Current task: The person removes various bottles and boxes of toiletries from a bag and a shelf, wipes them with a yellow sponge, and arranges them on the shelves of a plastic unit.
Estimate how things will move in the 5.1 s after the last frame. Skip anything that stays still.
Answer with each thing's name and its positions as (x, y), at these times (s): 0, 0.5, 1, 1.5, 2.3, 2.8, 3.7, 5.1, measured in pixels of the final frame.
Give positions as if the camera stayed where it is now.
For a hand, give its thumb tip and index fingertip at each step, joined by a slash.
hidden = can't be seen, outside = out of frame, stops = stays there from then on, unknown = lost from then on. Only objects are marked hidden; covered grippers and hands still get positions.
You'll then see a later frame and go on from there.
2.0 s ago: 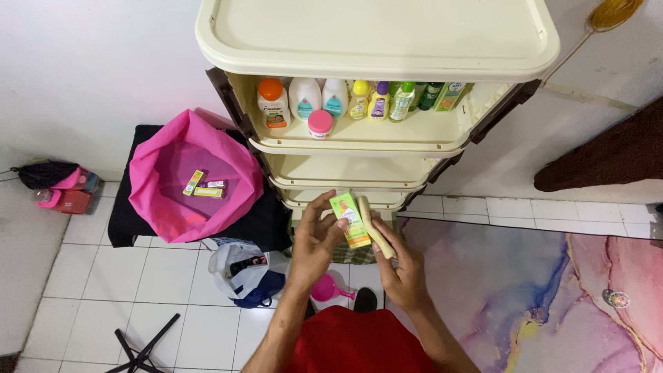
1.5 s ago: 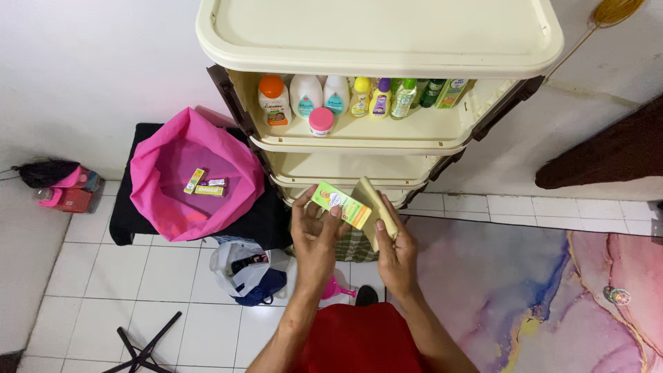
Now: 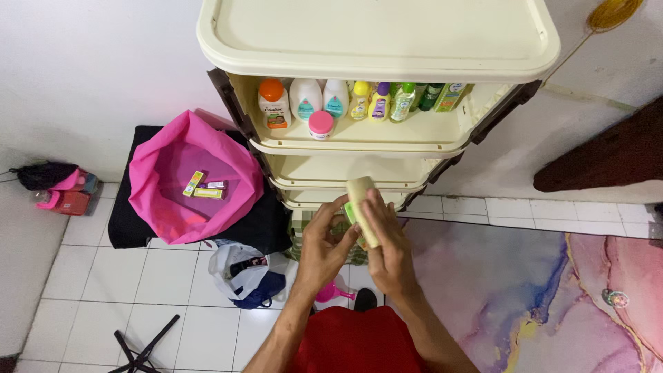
green and orange toiletry box: (350, 214) (356, 224) (336, 202) (337, 200) (355, 219) (351, 211) (345, 218) (354, 217)
yellow sponge cloth: (364, 209) (373, 215) (381, 227) (360, 228) (379, 206) (383, 219) (376, 211) (379, 205)
left hand: (359, 228)/(352, 196) (356, 229)/(352, 197) (331, 210)/(314, 179) (338, 212)/(324, 184) (351, 226)/(344, 196) (340, 216)/(332, 186) (342, 231)/(329, 188) (353, 233)/(341, 197)
right hand: (374, 229)/(365, 200) (373, 235)/(377, 201) (392, 239)/(390, 216) (372, 252)/(360, 228) (383, 225)/(386, 195) (384, 237)/(388, 209) (380, 219)/(378, 199) (385, 221)/(385, 192)

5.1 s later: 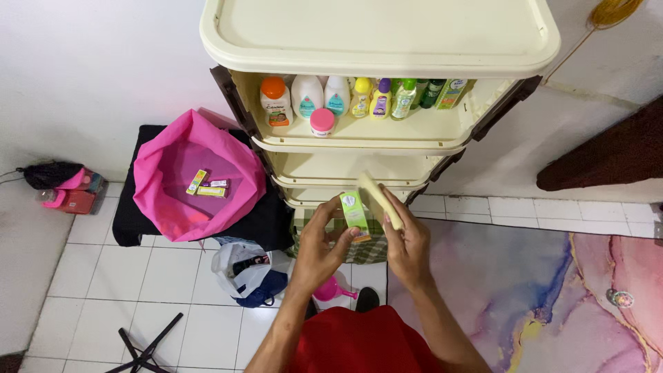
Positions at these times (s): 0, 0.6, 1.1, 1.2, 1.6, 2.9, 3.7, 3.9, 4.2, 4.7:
green and orange toiletry box: (355, 214) (331, 194) (330, 195) (330, 196) (329, 189) (344, 174) (334, 170) (338, 171) (364, 170) (428, 145)
yellow sponge cloth: (380, 202) (380, 225) (368, 226) (388, 209) (374, 225) (367, 179) (351, 140) stops
left hand: (355, 230)/(343, 194) (330, 201)/(303, 171) (331, 200)/(308, 184) (333, 203)/(309, 184) (333, 195)/(308, 177) (342, 180)/(329, 151) (334, 178)/(323, 148) (338, 179)/(327, 148) (359, 181)/(350, 155) (417, 159)/(409, 139)
right hand: (386, 218)/(386, 189) (389, 241)/(392, 214) (369, 245)/(370, 218) (389, 229)/(394, 202) (379, 243)/(385, 215) (374, 196)/(370, 171) (349, 161)/(346, 133) (353, 171)/(352, 136) (372, 189)/(377, 160) (410, 161)/(429, 137)

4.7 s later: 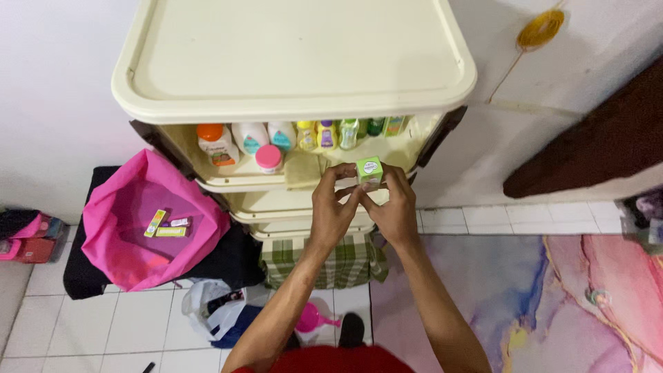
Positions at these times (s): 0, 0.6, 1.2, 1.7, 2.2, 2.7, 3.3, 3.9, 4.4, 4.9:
green and orange toiletry box: (370, 173) (363, 134) stops
yellow-green My Baby box: (171, 231) (171, 231) (171, 231) (171, 231) (171, 231) (171, 231) (171, 231) (171, 231) (193, 226) (182, 219)
left hand: (362, 186)/(353, 167) (356, 155)/(353, 135) (353, 162)/(349, 138) (359, 168)/(351, 148) (300, 258)/(290, 237) (171, 339)/(162, 321) (139, 318)/(136, 304) (162, 266)/(161, 257) (181, 235)/(184, 219) (179, 228)/(176, 218)
right hand: (357, 189)/(373, 163) (361, 148)/(368, 135) (354, 144)/(364, 131) (359, 145)/(369, 130) (337, 217)/(337, 208) (214, 311)/(205, 296) (187, 282)/(182, 268) (190, 239)/(186, 229) (205, 234)/(207, 219) (192, 223)/(188, 209)

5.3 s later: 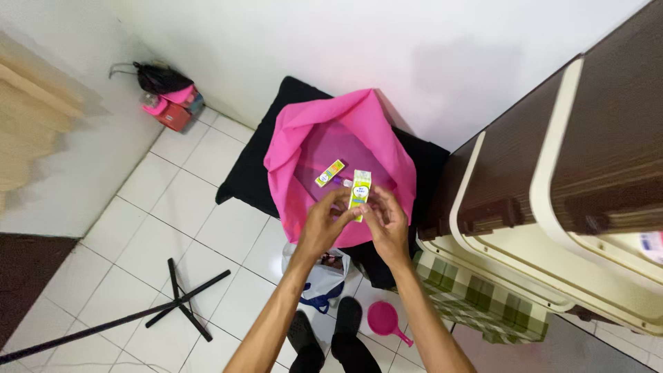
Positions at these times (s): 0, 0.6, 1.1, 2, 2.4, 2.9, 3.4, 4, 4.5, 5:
yellow-green My Baby box: (359, 194) (381, 311) outside outside outside outside outside outside outside outside
left hand: (361, 211)/(355, 192) (372, 334)/(374, 297) outside outside (650, 291)/outside outside outside outside outside outside
right hand: (363, 206)/(369, 186) (393, 321)/(394, 293) outside outside outside outside outside outside outside outside

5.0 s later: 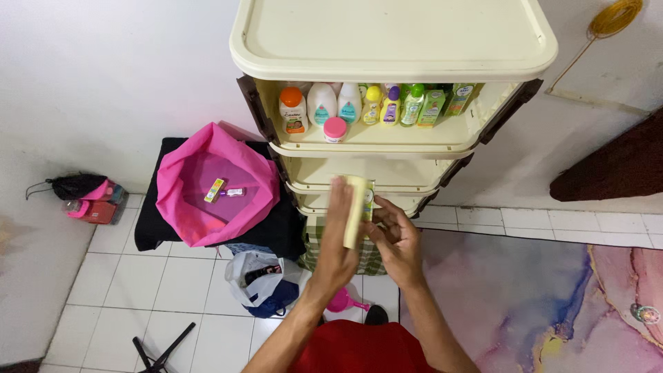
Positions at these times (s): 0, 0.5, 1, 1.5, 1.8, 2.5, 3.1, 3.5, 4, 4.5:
yellow sponge cloth: (354, 211) (339, 216) (350, 214) (362, 248) (349, 210) (350, 211) (363, 213) (353, 204) (357, 209) (359, 250)
yellow-green My Baby box: (369, 203) (374, 209) (383, 206) (387, 199) (369, 212) (372, 212) (381, 209) (373, 218) (372, 217) (389, 203)
left hand: (359, 223)/(349, 187) (341, 228)/(334, 193) (350, 224)/(349, 191) (360, 258)/(364, 227) (354, 218)/(341, 184) (356, 221)/(344, 185) (351, 239)/(364, 194) (351, 217)/(355, 180) (354, 220)/(353, 183) (357, 261)/(360, 230)
right hand: (367, 227)/(374, 197) (376, 226)/(383, 199) (386, 223)/(394, 196) (389, 218)/(398, 193) (373, 230)/(376, 203) (379, 228)/(380, 204) (380, 226)/(385, 200) (378, 235)/(381, 211) (378, 234)/(380, 209) (394, 215)/(397, 197)

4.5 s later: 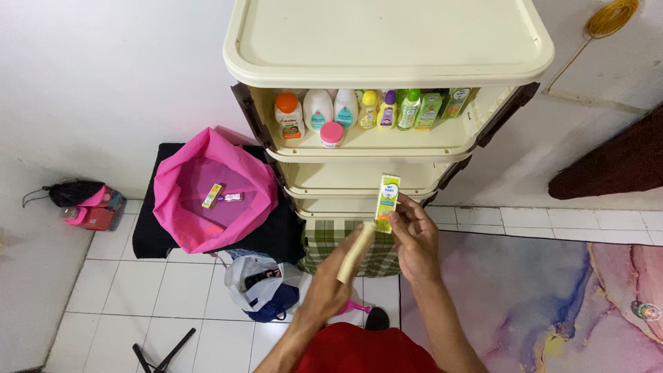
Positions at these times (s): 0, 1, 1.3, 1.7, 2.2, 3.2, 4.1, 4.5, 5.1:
yellow sponge cloth: (356, 251) (367, 216) (370, 241) (361, 221) (358, 219) (376, 226) (371, 236) (342, 205) (369, 210)
yellow-green My Baby box: (386, 203) (378, 202) (375, 201) (373, 209) (372, 211) (371, 189) (371, 198) (370, 216) (353, 222)
left hand: (355, 262)/(358, 231) (361, 234)/(363, 193) (360, 264)/(367, 219) (363, 237)/(356, 197) (366, 233)/(351, 194) (364, 257)/(373, 206) (359, 264)/(370, 217) (345, 214)/(341, 189) (349, 219)/(352, 203)
right hand: (391, 215)/(394, 197) (374, 227)/(372, 207) (381, 220)/(381, 202) (374, 230)/(374, 209) (372, 232)/(373, 209) (380, 224)/(378, 208) (382, 223)/(380, 204) (379, 226)/(379, 206) (369, 231)/(376, 213)

